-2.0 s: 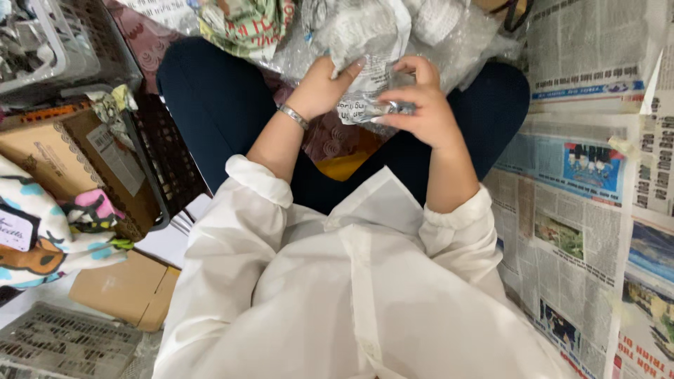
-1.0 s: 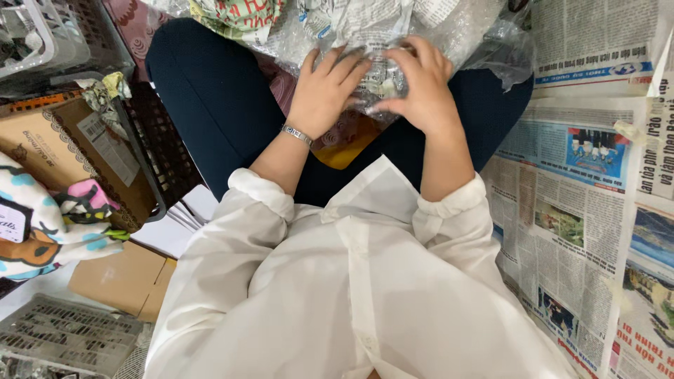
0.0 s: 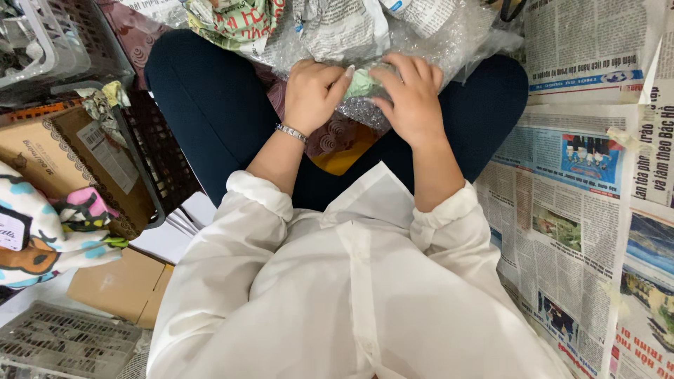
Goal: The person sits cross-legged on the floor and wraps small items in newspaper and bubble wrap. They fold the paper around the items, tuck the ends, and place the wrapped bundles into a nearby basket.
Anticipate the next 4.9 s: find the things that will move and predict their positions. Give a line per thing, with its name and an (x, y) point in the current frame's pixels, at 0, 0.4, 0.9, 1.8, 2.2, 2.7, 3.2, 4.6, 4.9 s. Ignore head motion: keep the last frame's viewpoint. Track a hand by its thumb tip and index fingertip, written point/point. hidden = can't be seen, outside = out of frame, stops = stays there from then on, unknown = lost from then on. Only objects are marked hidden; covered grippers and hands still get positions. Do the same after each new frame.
small item rolled in green-printed newspaper: (362, 81) (362, 77) (366, 83) (361, 75) (358, 71) (361, 75) (361, 68) (353, 63) (350, 75)
left hand: (349, 73)/(344, 79) (356, 97)/(347, 68) (353, 103)/(358, 76) (340, 99)/(349, 64) (346, 91)/(342, 59) (341, 80)/(340, 68) (343, 93)/(353, 59) (340, 88)/(345, 55) (334, 91)/(340, 60)
right hand: (372, 105)/(372, 74) (373, 85)/(372, 64) (374, 108)/(376, 69) (373, 95)/(375, 61) (375, 77)/(376, 50) (377, 85)/(379, 56) (372, 69)/(378, 33) (364, 86)/(363, 39) (365, 87)/(357, 58)

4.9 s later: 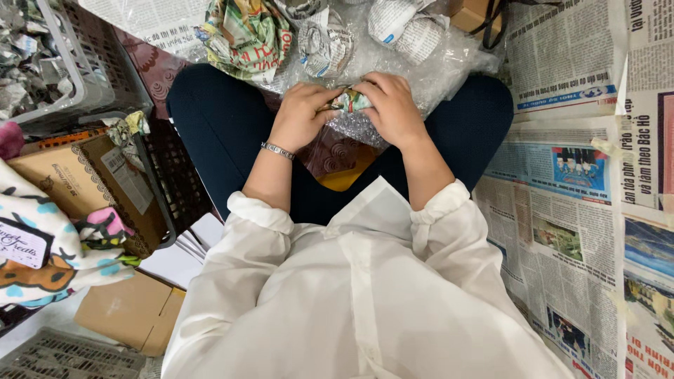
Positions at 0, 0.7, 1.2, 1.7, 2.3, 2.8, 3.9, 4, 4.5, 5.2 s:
small item rolled in green-printed newspaper: (351, 100) (332, 147) (334, 187) (333, 159) (360, 189) (362, 186) (358, 185) (357, 184) stops
left hand: (336, 114)/(341, 87) (344, 152)/(341, 125) (340, 205)/(339, 184) (365, 164)/(346, 147) (380, 220)/(388, 177) (381, 218)/(386, 177) (382, 212)/(386, 171) (382, 211)/(383, 170) (378, 207)/(380, 187) (376, 208)/(375, 177)
right hand: (364, 111)/(357, 86) (361, 170)/(351, 147) (355, 183)/(325, 171) (342, 187)/(354, 137) (411, 226)/(350, 139) (373, 230)/(341, 152) (355, 222)/(331, 158) (354, 218)/(331, 160) (344, 204)/(333, 157) (351, 186)/(347, 169)

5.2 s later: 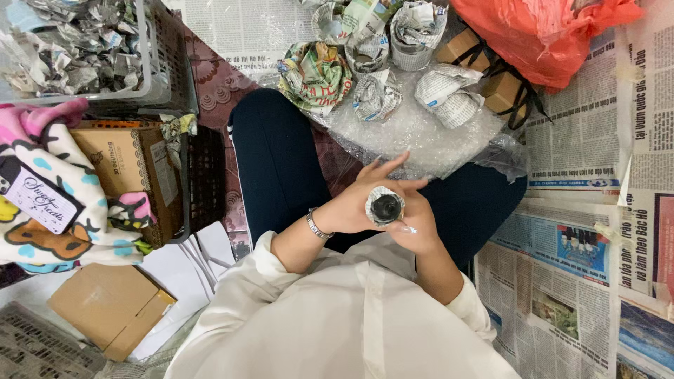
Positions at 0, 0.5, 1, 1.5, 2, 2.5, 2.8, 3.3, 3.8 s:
small item rolled in green-printed newspaper: (384, 206) (382, 212) (377, 237) (380, 242) (380, 243) (378, 246) (377, 246) (384, 227) (389, 199)
left hand: (405, 234)/(408, 207) (396, 244)/(399, 218) (385, 269)/(392, 247) (388, 275)/(394, 258) (387, 276)/(394, 260) (384, 280)/(391, 263) (383, 280)/(391, 262) (395, 259)/(398, 243) (403, 214)/(406, 173)
right hand: (378, 212)/(377, 197) (374, 220)/(373, 199) (366, 254)/(360, 229) (366, 224)/(377, 219) (369, 228)/(377, 221) (409, 236)/(415, 228) (377, 233)/(386, 219) (372, 244)/(375, 220) (370, 236)/(365, 196)

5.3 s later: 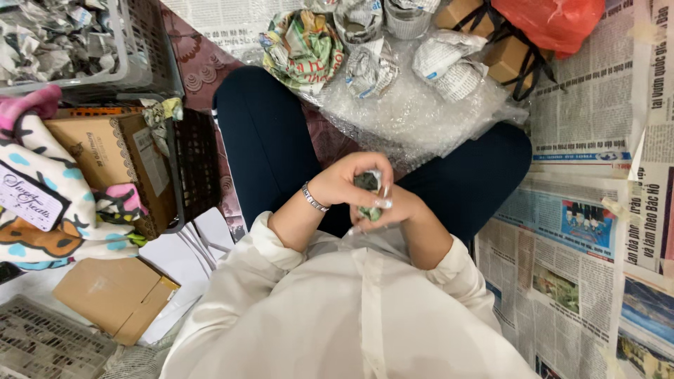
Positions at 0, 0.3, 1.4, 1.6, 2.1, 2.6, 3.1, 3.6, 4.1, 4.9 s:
small item rolled in green-printed newspaper: (369, 194) (363, 197) (370, 165) (371, 176) (370, 181) (374, 175) (371, 175) (367, 187) (376, 182) (374, 174)
left hand: (382, 203)/(384, 185) (373, 205)/(380, 191) (376, 155)/(367, 142) (383, 181)/(380, 169) (389, 180)/(386, 168) (390, 182)/(389, 169) (388, 181)/(390, 168) (385, 167)/(379, 175) (390, 164)/(399, 155) (388, 163)/(390, 155)
right hand: (358, 230)/(363, 219) (351, 241)/(356, 229) (381, 191)/(380, 140) (382, 203)/(386, 125) (363, 207)/(358, 174) (363, 198)/(363, 182) (358, 201)/(366, 165) (349, 201)/(352, 176) (360, 189)/(363, 160) (360, 183)/(364, 160)

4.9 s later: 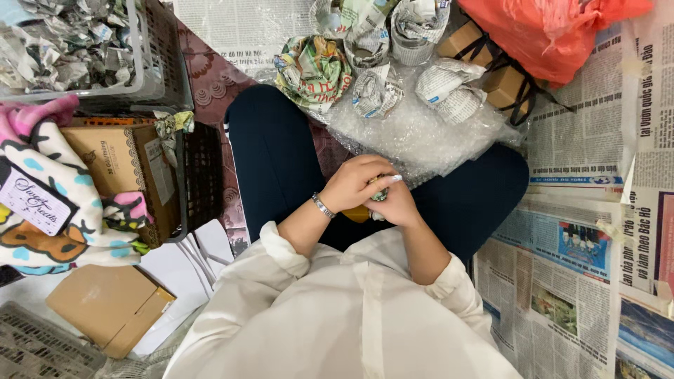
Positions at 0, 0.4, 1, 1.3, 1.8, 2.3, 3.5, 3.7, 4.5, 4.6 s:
small item rolled in green-printed newspaper: (378, 193) (375, 182) (374, 181) (376, 179) (376, 174) (371, 171) (376, 169) (377, 167) (237, 1) (253, 5)
left hand: (392, 182)/(394, 174) (389, 182)/(392, 169) (385, 178)/(392, 168) (384, 170)/(391, 160) (378, 159)/(379, 148) (354, 144)/(357, 139) (358, 146)/(360, 141) (362, 148)/(364, 141) outside outside
right hand: (363, 201)/(367, 179) (362, 196)/(366, 177) (361, 196)/(365, 178) (362, 192)/(368, 177) (362, 182)/(377, 165) (394, 160)/(368, 162) (400, 157)/(381, 159) (400, 159)/(386, 162) (390, 128)/(383, 116) (386, 130)/(382, 116)

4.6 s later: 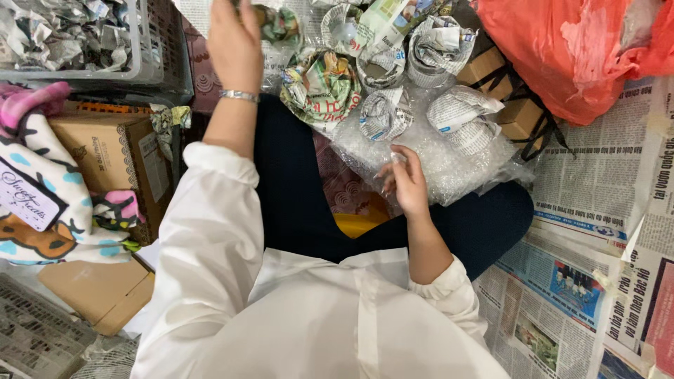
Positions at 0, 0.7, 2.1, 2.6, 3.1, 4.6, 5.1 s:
small item rolled in green-printed newspaper: (274, 25) (312, 18) hidden outside outside hidden hidden
crumpled black-and-white newspaper piece: hidden hidden outside outside outside (378, 186) (388, 170)
right hand: (396, 163)/(394, 148) (389, 158)/(386, 146) (389, 158)/(386, 148) (393, 157)/(390, 151) (383, 159)/(383, 152) (379, 201)/(380, 184) (401, 194)/(419, 175)

